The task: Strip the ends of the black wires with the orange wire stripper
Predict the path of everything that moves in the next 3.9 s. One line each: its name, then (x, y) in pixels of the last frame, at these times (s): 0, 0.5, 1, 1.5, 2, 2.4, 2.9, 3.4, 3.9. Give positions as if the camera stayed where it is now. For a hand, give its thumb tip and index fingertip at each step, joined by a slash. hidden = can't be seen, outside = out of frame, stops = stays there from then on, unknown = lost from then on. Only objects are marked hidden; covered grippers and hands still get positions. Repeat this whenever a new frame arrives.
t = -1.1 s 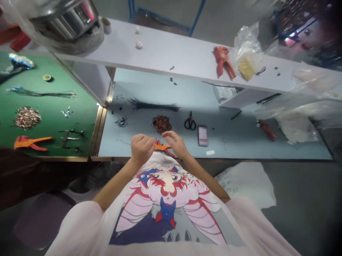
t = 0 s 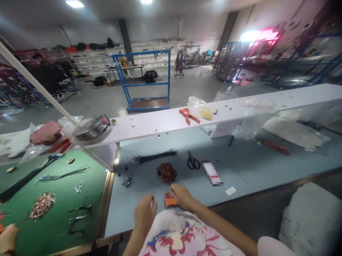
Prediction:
orange wire stripper: (171, 201) (171, 201) (170, 202) (157, 189) (156, 187) (155, 185) (152, 186) (157, 186) (157, 193)
single black wire: (152, 201) (144, 198) (144, 196) (152, 198) (154, 201) (155, 200) (158, 201) (151, 197) (145, 192)
left hand: (151, 200)/(154, 200) (149, 197)/(148, 197) (147, 192)/(146, 193) (157, 196)/(157, 199) (159, 198)/(160, 200) (160, 200)/(161, 200) (162, 199)/(163, 199) (154, 197)/(155, 196) (147, 191)/(147, 190)
right hand: (173, 192)/(172, 195) (170, 181)/(169, 177) (181, 208)/(180, 202) (168, 197)/(168, 190) (164, 193)/(166, 188) (164, 192)/(166, 188) (167, 193)/(169, 189) (171, 190)/(173, 186) (174, 211)/(172, 196)

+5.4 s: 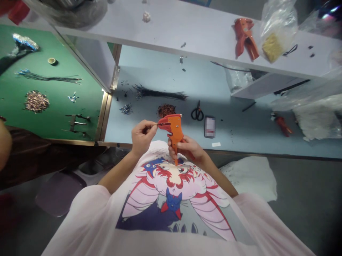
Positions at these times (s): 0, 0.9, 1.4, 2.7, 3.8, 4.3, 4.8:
orange wire stripper: (176, 132) (176, 133) (170, 133) (170, 135) (170, 135) (170, 137) (173, 127)
single black wire: (151, 127) (151, 128) (149, 127) (142, 129) (157, 132) (144, 125) (148, 124)
left hand: (157, 126)/(157, 126) (156, 126)/(157, 126) (153, 128)/(155, 127) (146, 129)/(147, 129) (161, 133)/(163, 134) (147, 126)/(146, 126) (151, 125)/(149, 124)
right hand: (176, 145)/(170, 145) (176, 145)/(172, 145) (173, 138)/(174, 133) (183, 128)/(180, 128) (172, 126)/(171, 128) (173, 144)/(176, 133) (175, 137)/(170, 133)

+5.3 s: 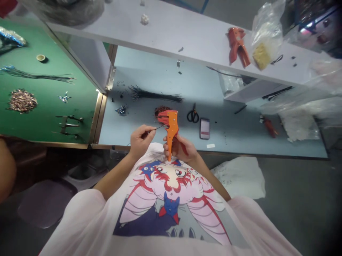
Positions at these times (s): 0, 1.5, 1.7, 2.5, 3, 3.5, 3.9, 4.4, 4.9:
orange wire stripper: (172, 129) (174, 135) (174, 134) (176, 123) (175, 128) (178, 132) (175, 134) stops
single black wire: (151, 131) (158, 136) (159, 135) (147, 120) (149, 117) (149, 126) (149, 129) stops
left hand: (155, 132)/(156, 130) (167, 136)/(168, 137) (167, 134)/(168, 134) (149, 119)/(150, 120) (153, 117)/(151, 117) (154, 127)/(154, 127) (153, 129)/(154, 129) stops
right hand: (175, 136)/(165, 140) (177, 137)/(172, 151) (176, 136)/(172, 149) (173, 124)/(174, 127) (177, 132)/(171, 133) (179, 143)/(169, 138) (174, 152)/(166, 144) (174, 154)/(166, 145) (174, 151)/(168, 148)

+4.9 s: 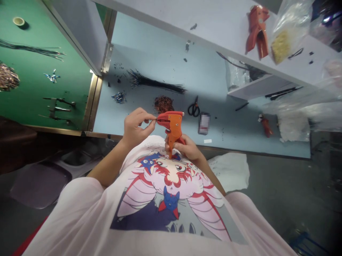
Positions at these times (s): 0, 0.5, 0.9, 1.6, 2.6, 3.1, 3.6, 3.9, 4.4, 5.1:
orange wire stripper: (175, 129) (174, 130) (179, 123) (176, 127) (175, 127) (175, 127) (174, 123) (178, 129) (178, 134) (177, 129)
single black wire: (150, 120) (150, 122) (146, 117) (150, 118) (150, 119) (150, 120) (143, 118) (144, 124) (147, 126) (148, 123)
left hand: (154, 121)/(156, 120) (154, 122)/(156, 122) (150, 117)/(151, 117) (155, 119)/(157, 118) (156, 119)/(157, 119) (156, 120)/(157, 121) (146, 118)/(148, 117) (149, 122)/(151, 123) (152, 125)/(154, 126) (154, 124)/(156, 122)
right hand: (174, 145)/(167, 141) (171, 144)/(170, 145) (178, 138)/(171, 134) (174, 143)/(167, 139) (174, 138)/(169, 141) (173, 136)/(171, 142) (173, 133)/(172, 129) (178, 146)/(167, 139) (178, 151)/(166, 147) (175, 143)/(170, 146)

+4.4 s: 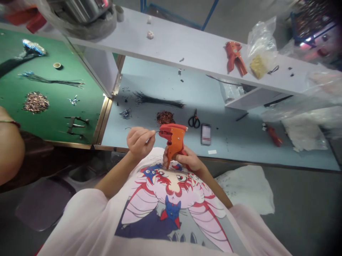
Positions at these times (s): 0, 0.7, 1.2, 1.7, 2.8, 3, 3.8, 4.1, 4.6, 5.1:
orange wire stripper: (176, 142) (175, 138) (168, 143) (168, 142) (168, 142) (168, 142) (173, 131) (175, 125) (174, 134) (168, 134)
single black wire: (149, 135) (150, 133) (147, 131) (155, 138) (143, 143) (145, 138) (152, 139) (152, 134) (149, 128) (150, 132)
left hand: (153, 134)/(154, 134) (155, 134)/(157, 132) (151, 131)/(152, 130) (162, 139)/(164, 139) (143, 143)/(145, 142) (147, 139)/(148, 139) (155, 139)/(155, 140) (154, 136)/(155, 136) (151, 128)/(153, 127) (154, 132)/(156, 130)
right hand: (177, 157)/(166, 154) (174, 150)/(171, 154) (170, 147)/(172, 141) (169, 141)/(168, 143) (168, 130)/(168, 124) (168, 145)/(170, 138) unknown

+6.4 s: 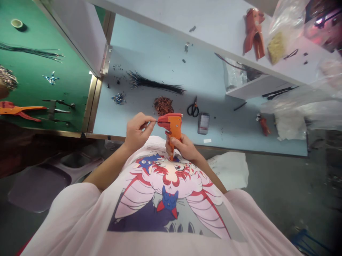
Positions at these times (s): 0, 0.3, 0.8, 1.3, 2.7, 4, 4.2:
orange wire stripper: (174, 130) (173, 129) (170, 127) (164, 123) (180, 129) stops
single black wire: (149, 123) (149, 123) (143, 120) (143, 121) (156, 131) (158, 128) (156, 128)
left hand: (155, 123)/(156, 123) (153, 122)/(154, 122) (146, 120)/(146, 121) (147, 121)/(147, 122) (158, 133)/(160, 133) (162, 127)/(162, 130) (157, 128)/(158, 130)
right hand: (170, 139)/(170, 145) (172, 137)/(169, 141) (169, 133)/(171, 129) (168, 129)/(166, 122) (164, 131)/(163, 133) (166, 126)/(165, 128) (176, 119)/(174, 122)

